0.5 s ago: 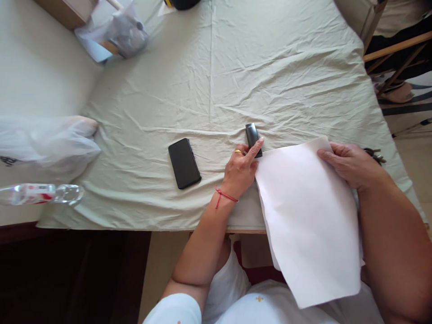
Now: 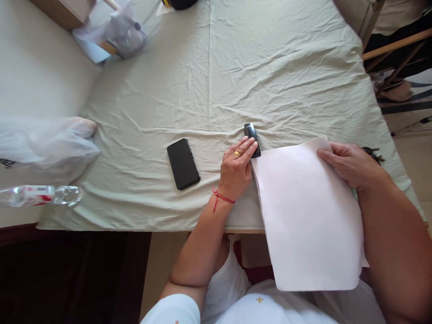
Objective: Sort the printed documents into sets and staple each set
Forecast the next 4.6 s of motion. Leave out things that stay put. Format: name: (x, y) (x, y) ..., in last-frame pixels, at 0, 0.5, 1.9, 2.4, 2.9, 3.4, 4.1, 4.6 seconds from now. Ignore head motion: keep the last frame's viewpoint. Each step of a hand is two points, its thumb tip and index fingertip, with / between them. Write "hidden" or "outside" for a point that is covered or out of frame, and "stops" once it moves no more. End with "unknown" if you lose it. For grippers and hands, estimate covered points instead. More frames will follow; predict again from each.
stack of white printed papers: (309, 214) (325, 230) (304, 218) hidden (326, 248) (292, 189) (289, 185) (289, 183)
black stapler: (252, 140) (252, 140) (240, 149) (240, 149) (240, 149) (240, 149) hidden hidden
left hand: (247, 159)/(258, 143) (244, 163)/(260, 147) (254, 207)/(274, 201) unknown

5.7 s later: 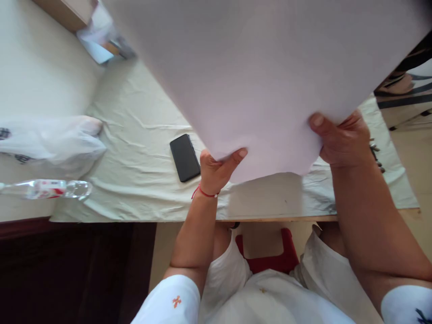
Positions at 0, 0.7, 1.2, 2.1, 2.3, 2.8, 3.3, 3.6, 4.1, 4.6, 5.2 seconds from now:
stack of white printed papers: (267, 81) (272, 109) (270, 156) (251, 149) (251, 149) (253, 149) (254, 147) (252, 147) (267, 133) (273, 144) (278, 144)
left hand: (244, 150)/(244, 147) (250, 163)/(251, 155) (239, 145)/(242, 148) (229, 140)/(228, 146) (229, 141)/(228, 146) (223, 143)/(227, 144) (231, 139)/(228, 143) (229, 140)/(230, 144) (234, 145)/(239, 141) (251, 151)/(255, 152) (247, 149)/(253, 154)
right hand: (310, 119)/(307, 115) (296, 142)/(295, 146) (290, 162)/(289, 167) (264, 196)/(251, 190) (265, 195)/(248, 193) (270, 193)/(256, 195) (268, 196)/(259, 194) (264, 193)/(263, 184) (283, 154)/(286, 142) (296, 141)/(296, 136) (299, 141)/(298, 138)

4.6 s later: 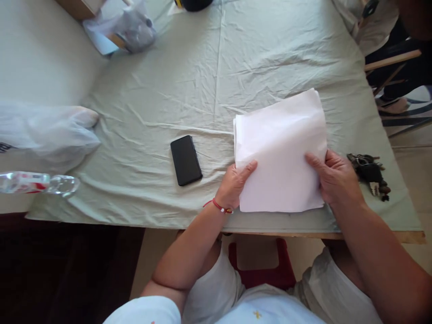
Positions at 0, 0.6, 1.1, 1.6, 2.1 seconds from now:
stack of white printed papers: (281, 155) (285, 155) (279, 177) (284, 180) (280, 175)
left hand: (260, 160)/(261, 161) (255, 158)/(258, 163) (246, 153)/(247, 152) (250, 155)/(248, 153) (252, 161)/(257, 173)
right hand: (305, 154)/(304, 148) (307, 154)/(305, 150) (298, 181)/(299, 184) (306, 155)/(306, 155) (302, 150)/(303, 155)

